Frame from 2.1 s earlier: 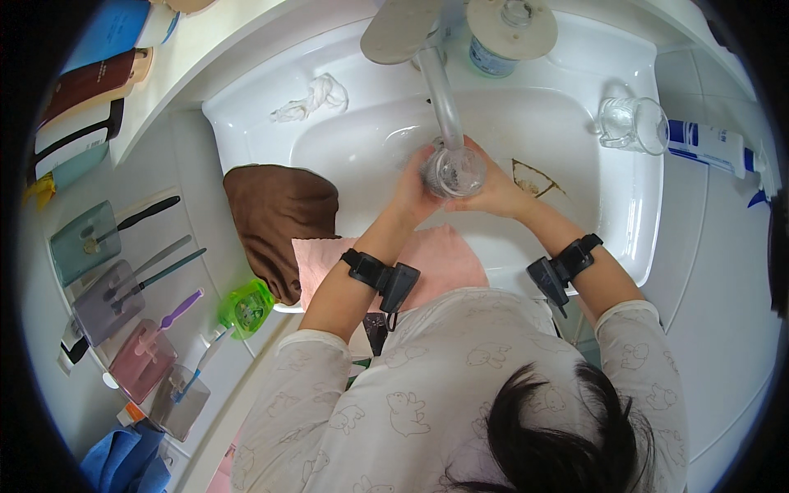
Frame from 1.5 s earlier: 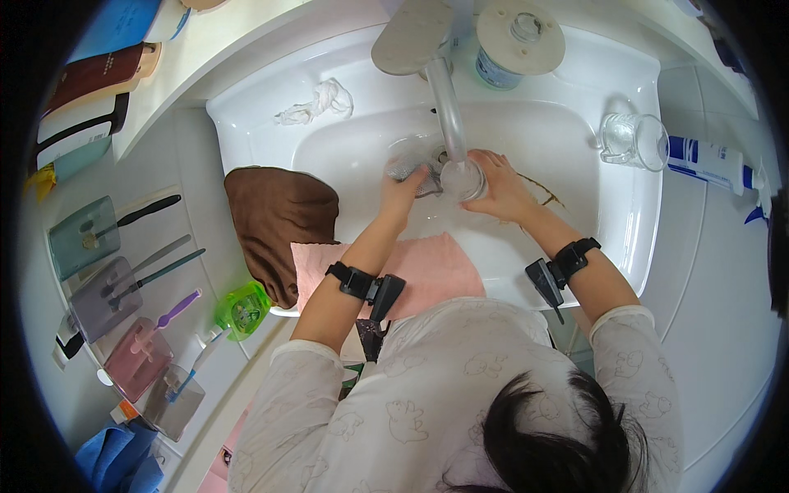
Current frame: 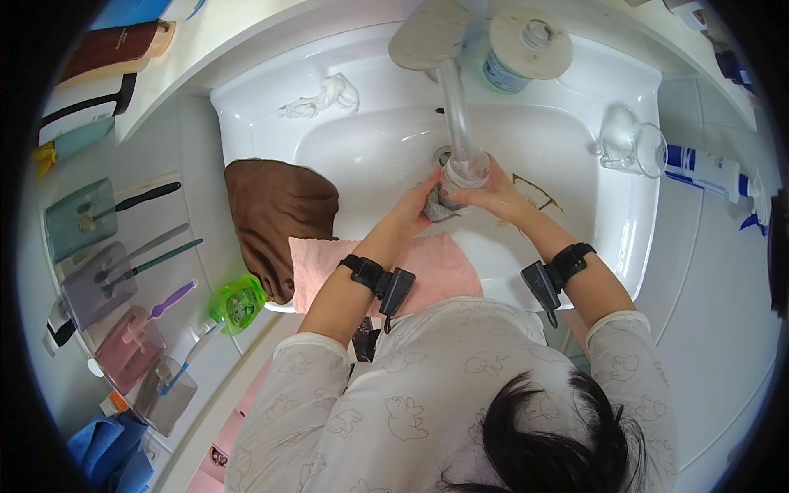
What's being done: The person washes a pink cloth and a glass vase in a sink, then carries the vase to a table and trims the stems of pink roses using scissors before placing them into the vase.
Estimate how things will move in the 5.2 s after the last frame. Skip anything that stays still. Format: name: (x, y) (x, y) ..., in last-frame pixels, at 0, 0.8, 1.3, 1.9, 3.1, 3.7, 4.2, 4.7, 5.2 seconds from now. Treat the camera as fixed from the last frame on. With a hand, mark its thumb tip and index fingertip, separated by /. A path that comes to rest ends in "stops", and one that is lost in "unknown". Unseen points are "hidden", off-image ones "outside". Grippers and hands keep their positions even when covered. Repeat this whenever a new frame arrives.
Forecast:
short glass mug: (465, 176) (465, 171) (484, 199) (518, 242) (631, 219) (632, 219) (631, 217) (634, 218) (622, 219)
gray scrubbing cloth: (439, 205) (459, 197) (453, 208) (458, 185) (387, 166) (443, 158) (476, 182) (399, 123) (355, 68)
left hand: (435, 172)/(446, 182) (467, 199)/(460, 193) (461, 167)/(464, 183) (441, 152)/(456, 160) (382, 159)/(385, 152) (440, 179)/(442, 169) (471, 167)/(478, 158) (397, 116)/(382, 101) (422, 162)/(419, 144)
right hand: (456, 198)/(463, 154) (526, 181)/(523, 177) (525, 180)/(516, 180) (538, 241)/(540, 245) (617, 233)/(624, 238) (616, 233)/(626, 231) (618, 229)/(631, 222) (632, 235)/(646, 225) (607, 242)/(611, 237)

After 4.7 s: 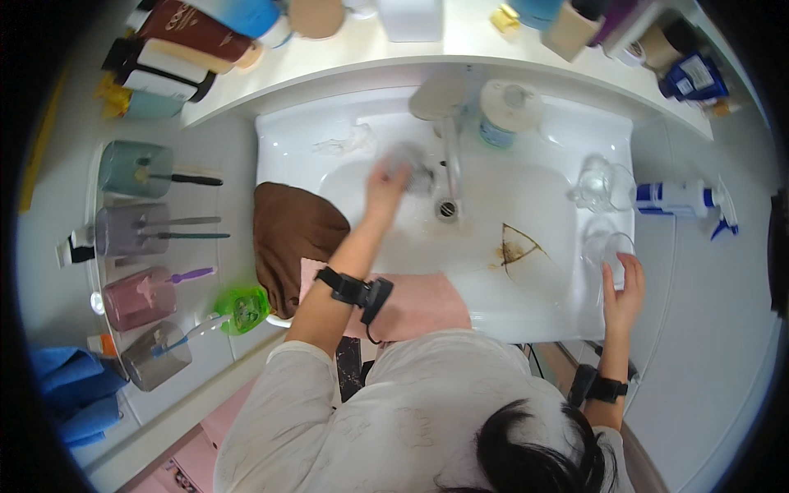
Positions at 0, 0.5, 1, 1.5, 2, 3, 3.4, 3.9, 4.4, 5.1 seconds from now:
short glass mug: (609, 250) (599, 253) (472, 249) (449, 231) (401, 226) (421, 234) (454, 219) (439, 258) (467, 262) (452, 233)
tall glass mug: (605, 187) (605, 187) (605, 187) (605, 187) (518, 220) (492, 248) (531, 263) (536, 249) (520, 227) (487, 210)
gray scrubbing cloth: (409, 170) (378, 120) stops
left hand: (408, 165)/(397, 153) (425, 205)/(424, 191) (476, 254)/(470, 221) (449, 210)/(457, 221) (396, 221)/(399, 209) (417, 221)/(420, 211) (458, 246)/(452, 195) (442, 223)/(462, 248) (474, 229)/(488, 254) (469, 217)/(459, 210)
right hand: (608, 265)/(620, 255) (586, 275)/(589, 271) (485, 234)/(477, 237) (583, 196)/(581, 198) (545, 209)/(544, 230) (522, 222)/(532, 238) (568, 243)/(576, 262) (551, 240)/(555, 255) (508, 264)/(519, 248) (474, 226)/(471, 227)

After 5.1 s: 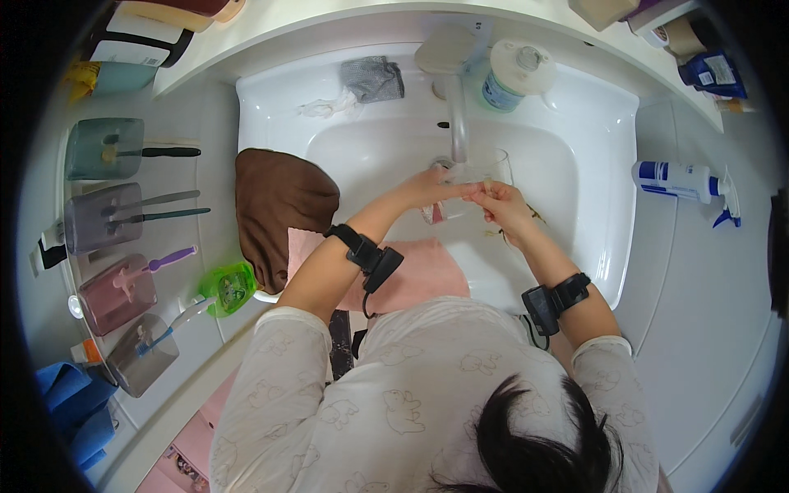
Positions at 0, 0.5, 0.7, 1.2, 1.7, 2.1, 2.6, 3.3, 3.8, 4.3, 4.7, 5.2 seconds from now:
short glass mug: (450, 198) (456, 208) (467, 213) (476, 225) (438, 219) (435, 220) (404, 254) (276, 455) (228, 449) (212, 451) (168, 433) (154, 428)
tall glass mug: (488, 175) (492, 181) (505, 188) (516, 203) (520, 225) (573, 193) (549, 220) (287, 409) (197, 385) (162, 399) (144, 393) (135, 396)
left hand: (469, 182)/(455, 174) (415, 121)/(404, 90) (434, 94)/(427, 49) (465, 237)/(472, 172) (429, 244)/(450, 182) (407, 240)/(437, 174) (404, 268)/(395, 197) (274, 457)/(260, 428) (230, 450)/(227, 440) (215, 452)/(217, 449) (170, 433)/(170, 429) (156, 429)/(157, 425)
right hand: (474, 192)/(470, 193) (483, 202)/(478, 202) (498, 208)/(493, 210) (508, 218)/(504, 219) (531, 217)/(542, 236) (549, 220)/(568, 216) (553, 239)/(574, 233) (281, 402)/(297, 404) (190, 376)/(200, 379) (154, 389)/(158, 388) (137, 386)/(141, 387) (130, 389)/(132, 389)

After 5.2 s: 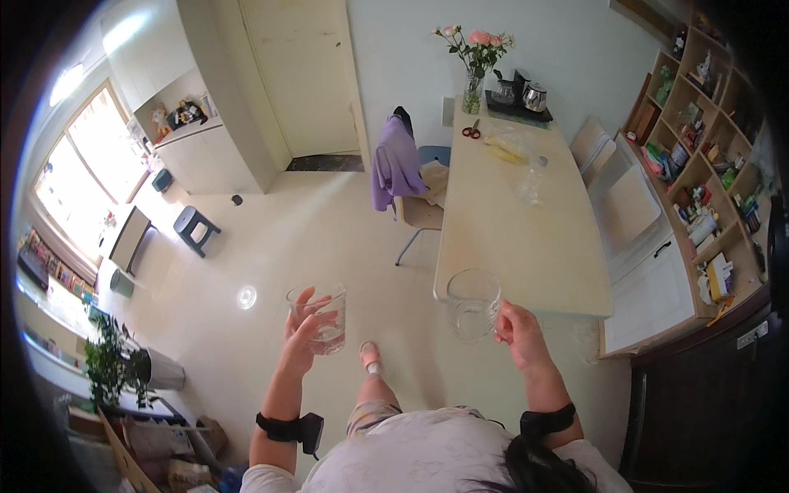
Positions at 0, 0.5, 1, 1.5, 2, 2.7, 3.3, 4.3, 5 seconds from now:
short glass mug: (319, 319) (401, 146) (435, 109) (465, 109) (486, 114) (496, 126) stops
tall glass mug: (473, 304) (474, 204) (471, 147) (498, 107) (514, 121) (519, 135) (518, 126) stops
glass vase of pink roses: (472, 92) (472, 92) (472, 92) (472, 92) (472, 92) (472, 92) (473, 90) (463, 71) (445, 88)
left hand: (311, 316)/(313, 290) (400, 143)/(410, 150) (443, 105)/(444, 115) (475, 111)/(465, 109) (492, 126)/(477, 115) (499, 141)/(488, 125) (472, 103)/(459, 93) (462, 91)/(457, 80) (463, 111)/(471, 100)
right hand: (508, 303)/(510, 327) (499, 211)/(493, 230) (491, 152)/(484, 163) (514, 106)/(507, 113) (517, 124)/(512, 127) (518, 140)/(513, 143) (511, 129)/(515, 128) (457, 89)/(471, 84) (445, 113)/(470, 101)

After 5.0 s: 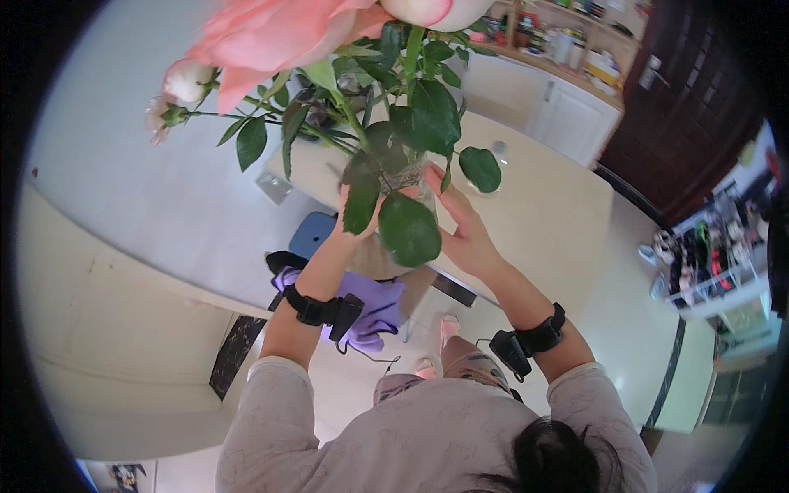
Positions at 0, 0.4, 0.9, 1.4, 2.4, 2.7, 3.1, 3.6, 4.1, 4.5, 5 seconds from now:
short glass mug: (349, 150) (349, 150) (349, 150) (349, 150) (349, 150) (354, 149) (376, 156) (346, 137) (345, 131) (342, 128) (329, 123)
tall glass mug: (372, 129) (372, 129) (372, 129) (372, 129) (372, 129) (383, 132) (391, 134) (363, 116) (354, 111) (352, 110) (347, 111)
glass vase of pink roses: (392, 191) (560, 250) (591, 254) (577, 250) stops
left hand: (414, 192)/(394, 163) (558, 228)/(557, 207) (600, 254)/(573, 214) (578, 264)/(558, 216) (328, 146)/(322, 161) (348, 146)/(349, 163) (370, 159)/(372, 167) (343, 142)/(347, 147) (344, 137)/(346, 140) (341, 129)/(342, 138) (311, 118)/(306, 113)
right hand: (418, 225)/(429, 172) (577, 279)/(591, 240) (614, 312)/(614, 293) (562, 298)/(557, 283) (369, 121)/(369, 125) (393, 129)/(397, 139) (402, 138)/(402, 150) (379, 121)/(378, 130) (376, 116)/(374, 128) (371, 114)/(380, 125) (363, 138)/(377, 138)

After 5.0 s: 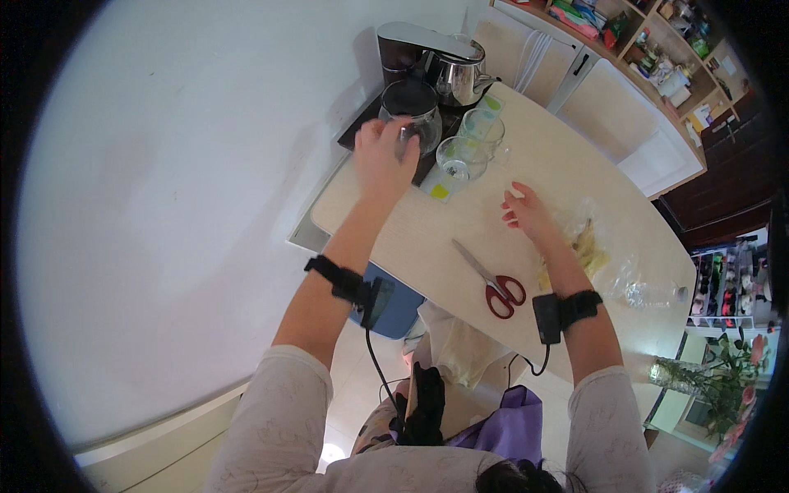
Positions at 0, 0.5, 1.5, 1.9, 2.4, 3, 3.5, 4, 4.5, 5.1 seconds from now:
red-handled scissors: (493, 283) (493, 283) (493, 283) (491, 286) (486, 299) outside (627, 491) (638, 486) (638, 454) (644, 464)
left hand: (420, 144)/(408, 130) (406, 130)/(393, 119) (468, 239)/(466, 225) (493, 311)/(498, 285) (483, 314)/(481, 298) outside outside/(618, 482) (626, 492)/(630, 480) (630, 462)/(635, 442) (635, 470)/(637, 458)
right hand: (504, 193)/(511, 185) (514, 233)/(513, 223) (533, 344)/(527, 338) (559, 364)/(551, 354) (636, 405)/(630, 395) (614, 470)/(600, 452) (637, 474)/(628, 474) (648, 473)/(640, 469) (675, 436)/(668, 428) (703, 426)/(699, 414)

